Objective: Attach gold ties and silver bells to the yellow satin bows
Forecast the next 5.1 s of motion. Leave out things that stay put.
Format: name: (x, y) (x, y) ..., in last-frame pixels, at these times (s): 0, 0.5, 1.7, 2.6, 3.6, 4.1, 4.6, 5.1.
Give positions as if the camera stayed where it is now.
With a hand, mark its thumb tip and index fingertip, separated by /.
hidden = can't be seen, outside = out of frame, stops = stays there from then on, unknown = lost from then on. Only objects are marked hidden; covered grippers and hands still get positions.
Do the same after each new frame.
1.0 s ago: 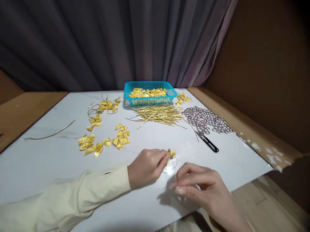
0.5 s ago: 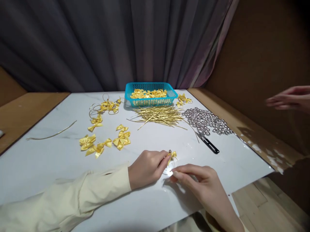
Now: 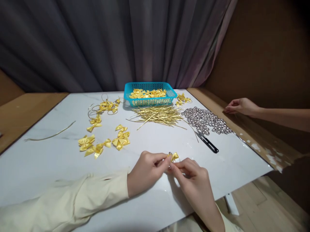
yellow satin bow with silver bell and gold tie: (173, 157) (174, 156) (174, 157) (177, 154) (178, 153) (178, 150) (179, 152) (178, 149)
left hand: (171, 158)/(167, 173) (172, 161)/(168, 177) (175, 161)/(173, 175) (179, 157)/(174, 171) (181, 156)/(176, 166) (186, 152)/(171, 163) (186, 154)/(173, 161) (183, 152)/(173, 162)
right hand: (173, 166)/(171, 172) (174, 165)/(171, 170) (173, 165)/(172, 177) (176, 164)/(175, 175) (177, 163)/(178, 174) (179, 161)/(176, 171) (179, 161)/(179, 174) (177, 162)/(176, 169)

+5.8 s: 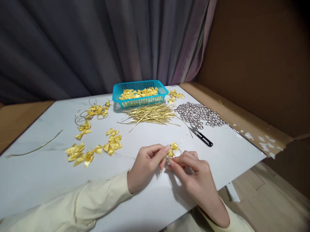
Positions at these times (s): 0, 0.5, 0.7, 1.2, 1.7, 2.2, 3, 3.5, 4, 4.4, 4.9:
left hand: (169, 148)/(162, 168) (169, 149)/(164, 168) (169, 149)/(163, 170) (170, 147)/(162, 169) (168, 150)/(170, 163) (173, 152)/(173, 156) (174, 148)/(172, 161) (175, 148)/(170, 156) (177, 153)/(170, 152) (174, 150)/(167, 149) (172, 152)/(168, 151)
right hand: (174, 163)/(170, 169) (174, 163)/(171, 168) (174, 162)/(172, 169) (174, 162)/(172, 168) (173, 163)/(170, 170) (175, 160)/(172, 166) (174, 160)/(171, 167) (174, 161)/(171, 169) (174, 160)/(171, 168) (177, 159)/(177, 155) (173, 159)/(173, 157)

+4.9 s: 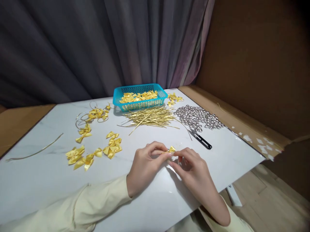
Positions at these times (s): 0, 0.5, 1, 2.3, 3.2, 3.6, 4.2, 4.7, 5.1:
yellow satin bow with silver bell and gold tie: (171, 150) (170, 150) (166, 149) (171, 157) (172, 159) (169, 156) stops
left hand: (171, 155)/(167, 154) (170, 154)/(166, 154) (166, 152)/(162, 152) (166, 163)/(167, 171) (168, 166)/(170, 173) (164, 160)/(164, 169) (162, 159)/(162, 166) (165, 157)/(162, 163) (165, 158)/(162, 166)
right hand: (173, 162)/(173, 159) (171, 162)/(176, 165) (175, 157)/(179, 160) (175, 162)/(176, 154) (179, 156)/(181, 151) (178, 168)/(180, 162) (180, 162)/(177, 164) (177, 168)/(177, 170) (181, 163)/(182, 167)

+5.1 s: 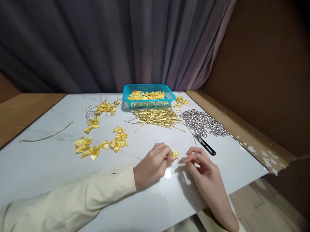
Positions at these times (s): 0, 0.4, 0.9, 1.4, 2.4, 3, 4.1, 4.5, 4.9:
yellow satin bow with silver bell and gold tie: (174, 155) (174, 153) (173, 153) (177, 157) (179, 160) (179, 161) (175, 155) stops
left hand: (170, 157)/(167, 164) (170, 156)/(167, 164) (166, 156)/(167, 165) (166, 160)/(168, 169) (175, 165)/(174, 172) (176, 166)/(175, 174) (176, 154)/(166, 159) stops
right hand: (187, 163)/(187, 167) (183, 164)/(185, 166) (186, 164)/(185, 168) (187, 158)/(184, 163) (189, 163)/(188, 170) (180, 177)/(184, 188) (186, 166)/(189, 166) (173, 170)/(178, 162) (173, 168)/(174, 164)

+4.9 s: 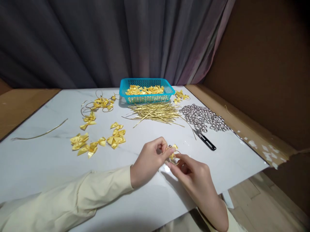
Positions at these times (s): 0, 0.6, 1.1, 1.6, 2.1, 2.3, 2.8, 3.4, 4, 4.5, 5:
yellow satin bow with silver bell and gold tie: (173, 151) (172, 149) (174, 147) (176, 147) (175, 150) (174, 150) (174, 151) (176, 149) (174, 145) (173, 143) (171, 141)
left hand: (174, 149)/(163, 154) (174, 148)/(163, 155) (175, 148)/(163, 156) (177, 153)/(164, 159) (173, 146)/(160, 160) (174, 147)/(157, 158) (173, 148)/(178, 140) (180, 150)/(181, 146) (177, 147)/(177, 141) (175, 146)/(174, 136) (173, 143)/(170, 135)
right hand: (171, 164)/(172, 160) (172, 161)/(177, 166) (173, 158)/(172, 171) (178, 159)/(177, 175) (176, 161)/(180, 177) (176, 161)/(180, 178) (176, 162)/(180, 176) (177, 162)/(176, 172) (174, 164)/(173, 167) (176, 159)/(172, 162) (179, 159)/(176, 165)

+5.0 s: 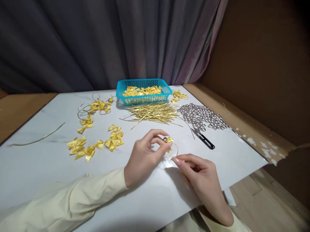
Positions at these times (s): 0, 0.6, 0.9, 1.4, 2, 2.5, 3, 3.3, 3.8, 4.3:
yellow satin bow with silver bell and gold tie: (169, 142) (168, 142) (169, 143) (167, 142) (169, 145) (170, 149) (170, 149) (170, 151) (173, 160) (176, 170)
left hand: (171, 144)/(167, 137) (170, 144)/(166, 139) (170, 146)/(166, 140) (169, 143)/(164, 136) (170, 148)/(165, 142) (171, 152)/(167, 145) (172, 150)/(167, 144) (171, 152)/(167, 145) (172, 164)/(176, 155) (179, 174)/(179, 156)
right hand: (176, 160)/(174, 166) (174, 163)/(178, 156) (176, 162)/(174, 167) (170, 172)/(171, 179) (171, 163)/(175, 175) (171, 164)/(170, 174) (173, 164)/(170, 172) (178, 161)/(181, 167) (178, 163)/(181, 173) (181, 161)/(192, 177)

